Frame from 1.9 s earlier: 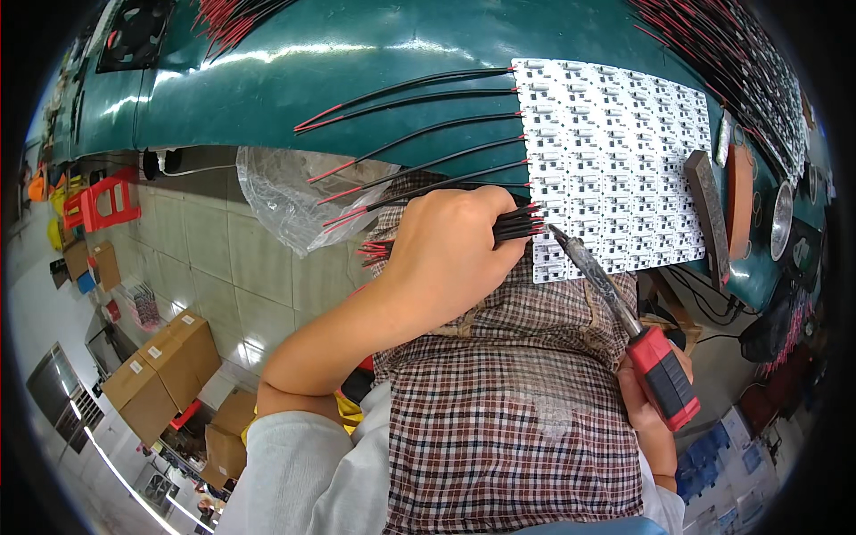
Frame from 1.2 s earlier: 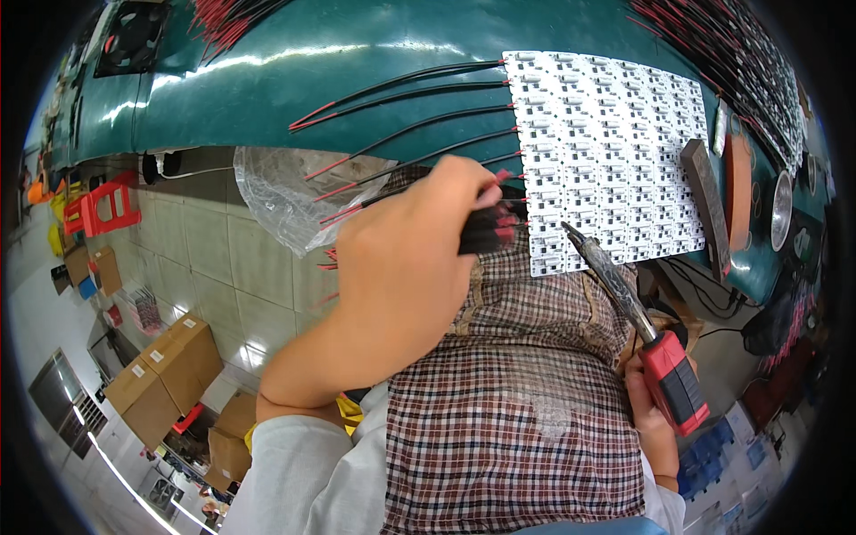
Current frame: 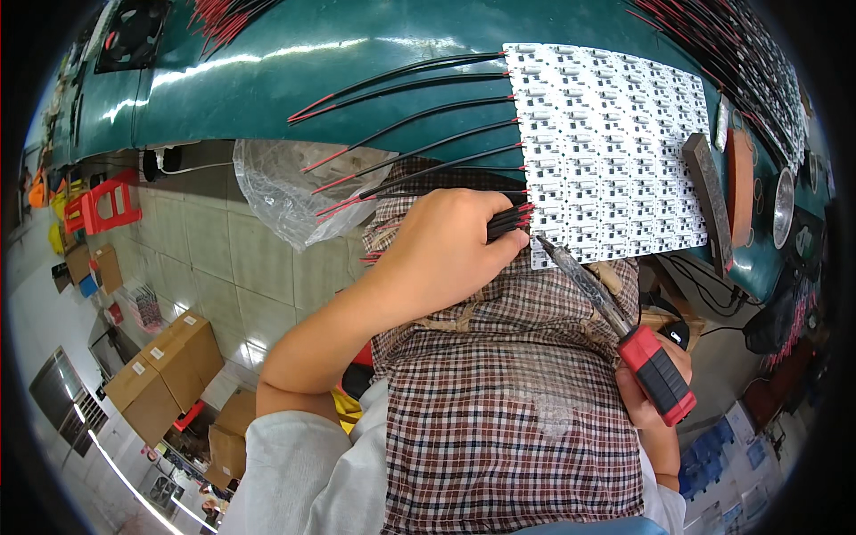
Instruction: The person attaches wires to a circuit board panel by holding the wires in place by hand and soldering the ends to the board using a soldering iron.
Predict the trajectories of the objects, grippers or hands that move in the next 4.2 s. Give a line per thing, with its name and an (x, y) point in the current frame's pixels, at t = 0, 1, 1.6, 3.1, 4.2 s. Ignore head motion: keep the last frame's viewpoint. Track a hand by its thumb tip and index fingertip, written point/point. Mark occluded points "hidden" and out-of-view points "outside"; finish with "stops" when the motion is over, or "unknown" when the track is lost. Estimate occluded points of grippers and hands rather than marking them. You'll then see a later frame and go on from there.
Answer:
red soldering gun: (637, 345) (655, 344) (656, 348) (632, 352) (647, 343)
handful of black wires with red tips: (463, 234) (456, 225) (450, 263) (464, 258) (461, 246)
left hand: (517, 235)/(500, 226) (510, 212)/(504, 214) (503, 250)/(483, 225) (515, 256)/(500, 257) (519, 253)/(507, 245)

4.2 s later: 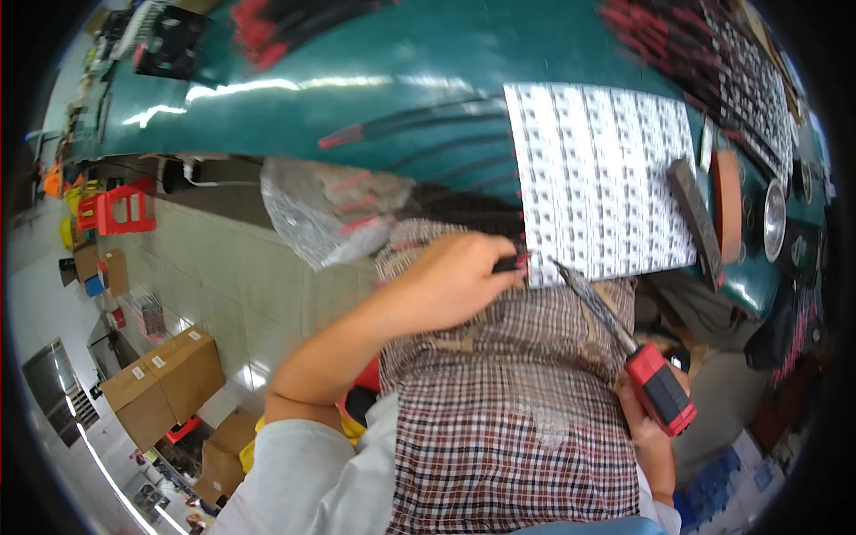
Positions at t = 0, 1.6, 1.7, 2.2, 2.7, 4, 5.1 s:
red soldering gun: (642, 360) (679, 239) (679, 234) (702, 224) (726, 210) (716, 196) (710, 198)
handful of black wires with red tips: (471, 269) (430, 40) (440, 62) (459, 102) (458, 129) outside (309, 296)
left hand: (521, 275)/(512, 270) (484, 2)/outside (502, 33)/(486, 29) (525, 84)/(511, 82) (522, 112)/(509, 127) outside (335, 288)/(348, 288)
right hand: (619, 390)/(629, 376) (659, 281)/(666, 271) (658, 276)/(664, 268) (678, 258)/(682, 247) (699, 248)/(701, 233) (705, 229)/(692, 212) (699, 227)/(685, 210)

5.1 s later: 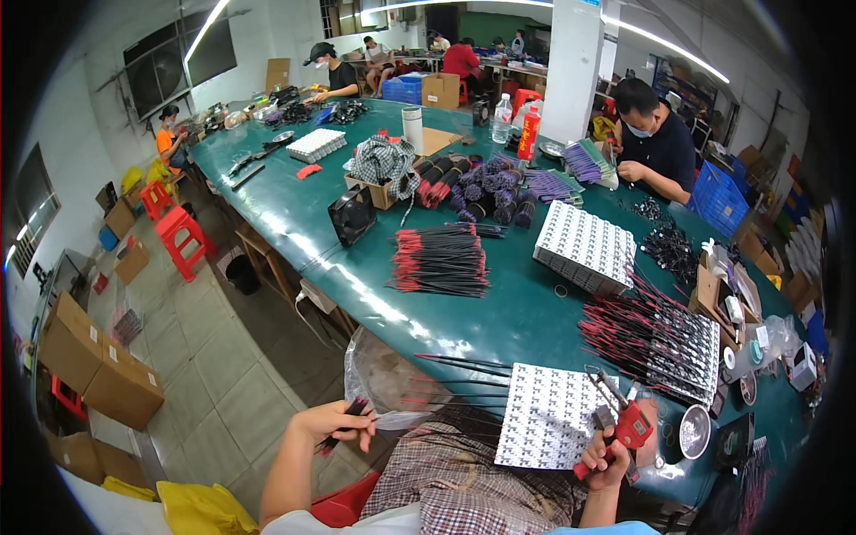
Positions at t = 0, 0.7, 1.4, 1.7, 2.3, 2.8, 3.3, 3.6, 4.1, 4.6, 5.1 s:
red soldering gun: (627, 423) (620, 430) (618, 433) (616, 433) (619, 431) (625, 415) (636, 419) (622, 418) (598, 441) stops
handful of black wires with red tips: (345, 423) hidden hidden hidden hidden (322, 389) (506, 364) (500, 368) stops
left hand: (368, 427)/(373, 434) (419, 385)/(424, 386) (436, 377)/(440, 379) (435, 370)/(439, 371) (404, 365)/(408, 367) (349, 370)/(352, 374) (531, 372)/(516, 366) (528, 371)/(515, 366) stops
right hand: (617, 441)/(609, 434) (611, 450)/(600, 444) (609, 457)/(596, 450) (607, 457)/(595, 451) (608, 456)/(597, 448) (612, 441)/(602, 433) (617, 444)/(612, 439) (601, 437)/(599, 437) (571, 468)/(579, 459) stops

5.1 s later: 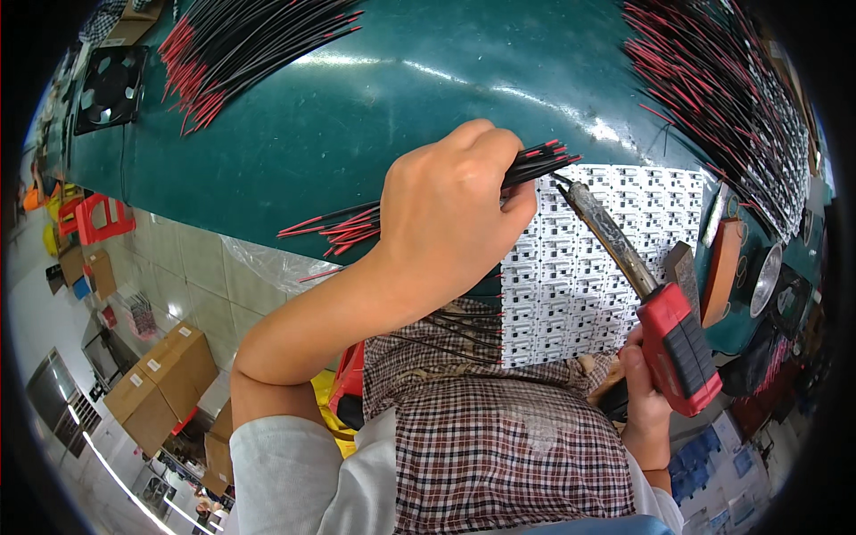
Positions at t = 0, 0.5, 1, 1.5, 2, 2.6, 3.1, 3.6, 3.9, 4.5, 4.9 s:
red soldering gun: (661, 308) (652, 304) (666, 309) (677, 314) (669, 321) (645, 314) (643, 313) (640, 319) (635, 317) (662, 321) (661, 333)
handful of black wires with red tips: (460, 191) (460, 188) (457, 182) (435, 156) (448, 190) (455, 213) (453, 213) (453, 208) (452, 205) (455, 195) (458, 229)
left hand: (514, 177)/(503, 165) (516, 176)/(505, 160) (518, 174)/(501, 164) (510, 137)/(486, 125) (516, 176)/(495, 167) (523, 203)/(503, 192) (523, 201)/(504, 190) (519, 200)/(505, 189) (521, 201)/(502, 188) (524, 177)/(503, 160) (527, 212)/(509, 189)
right hand: (616, 352)/(628, 334) (612, 349)/(621, 335) (626, 352)/(635, 334) (631, 352)/(650, 325) (624, 359)/(641, 332) (605, 360)/(616, 342) (605, 356)/(614, 342) (603, 357)/(614, 343) (600, 359)/(611, 343) (616, 361)/(625, 345) (616, 370)/(627, 353)

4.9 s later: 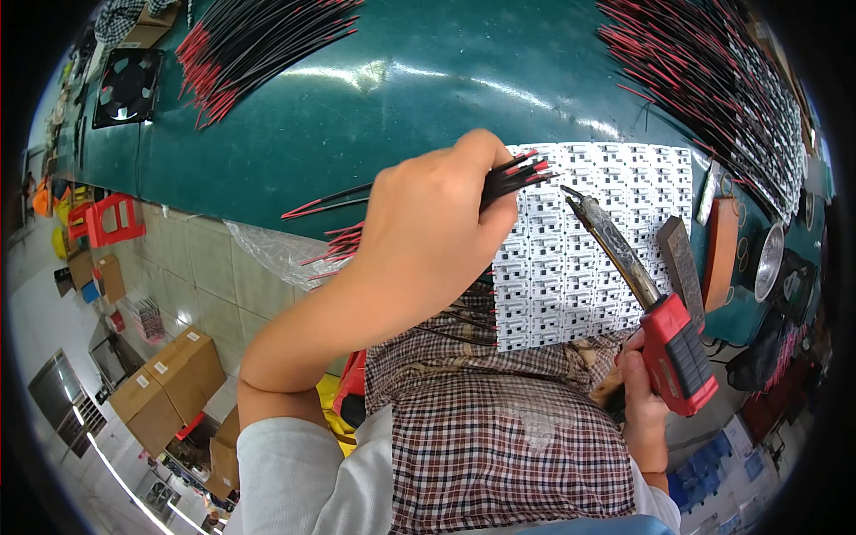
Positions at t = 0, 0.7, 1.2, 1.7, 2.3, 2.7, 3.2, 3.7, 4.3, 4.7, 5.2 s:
red soldering gun: (663, 317) (636, 313) (642, 316) (631, 316) (657, 318) (660, 323) (636, 336) (626, 332) (630, 334) (638, 335) (627, 336)
handful of black wires with red tips: (447, 205) (443, 220) (446, 223) (446, 208) (444, 205) (425, 199) (441, 247) (443, 244) (442, 240) (445, 241) (441, 233)
left hand: (512, 187)/(494, 166) (512, 205)/(498, 192) (512, 206)/(497, 195) (512, 196)/(496, 188) (517, 191)/(500, 175) (498, 158)/(485, 148) (509, 234)/(505, 217) (505, 227)/(497, 220) (511, 225)/(499, 212) (511, 229)/(499, 216) (513, 222)/(497, 211)
right hand: (619, 358)/(629, 339) (603, 356)/(609, 337) (606, 352)/(613, 337) (601, 355)/(607, 339) (613, 359)/(621, 340) (615, 360)/(626, 341) (601, 373)/(610, 351) stops

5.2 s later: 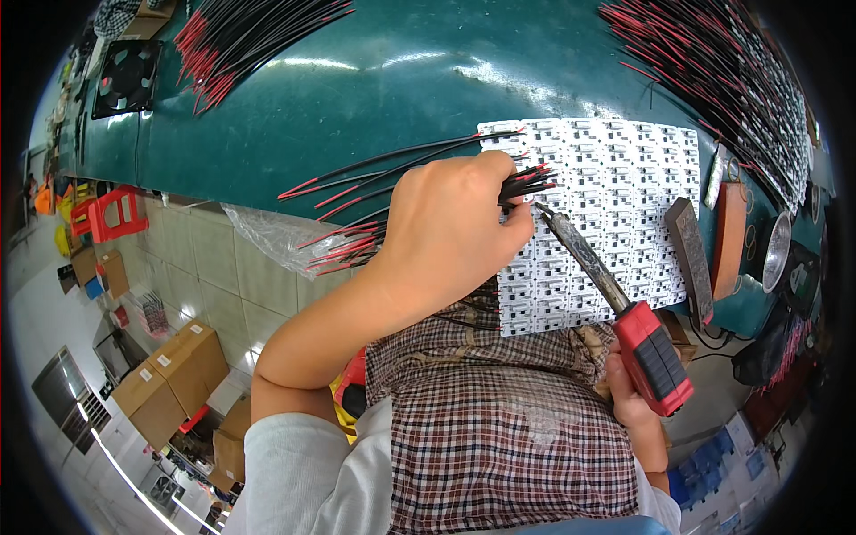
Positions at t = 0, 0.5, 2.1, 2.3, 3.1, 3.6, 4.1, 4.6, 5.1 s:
red soldering gun: (634, 324) (649, 325) (627, 336) (625, 336) (625, 341) (664, 323) (749, 308) (726, 303) (666, 332)
handful of black wires with red tips: (441, 214) (441, 214) (454, 240) (455, 242) (455, 235) (444, 221) (169, 138) (291, 68) (434, 222)
left hand: (516, 203)/(499, 191) (517, 202)/(498, 186) (520, 228)/(507, 217) (517, 231)/(506, 218) (517, 225)/(506, 212) (500, 198)/(489, 182) (128, 83)/(164, 64) (315, 14)/(328, 19) (510, 220)/(494, 211)
right hand: (604, 358)/(611, 337) (608, 362)/(615, 342) (601, 368)/(607, 345) (598, 368)/(604, 348) (598, 373)/(608, 350) (626, 357)/(633, 346) (711, 328)/(715, 321) (696, 340)/(701, 330) (624, 369)/(633, 357)

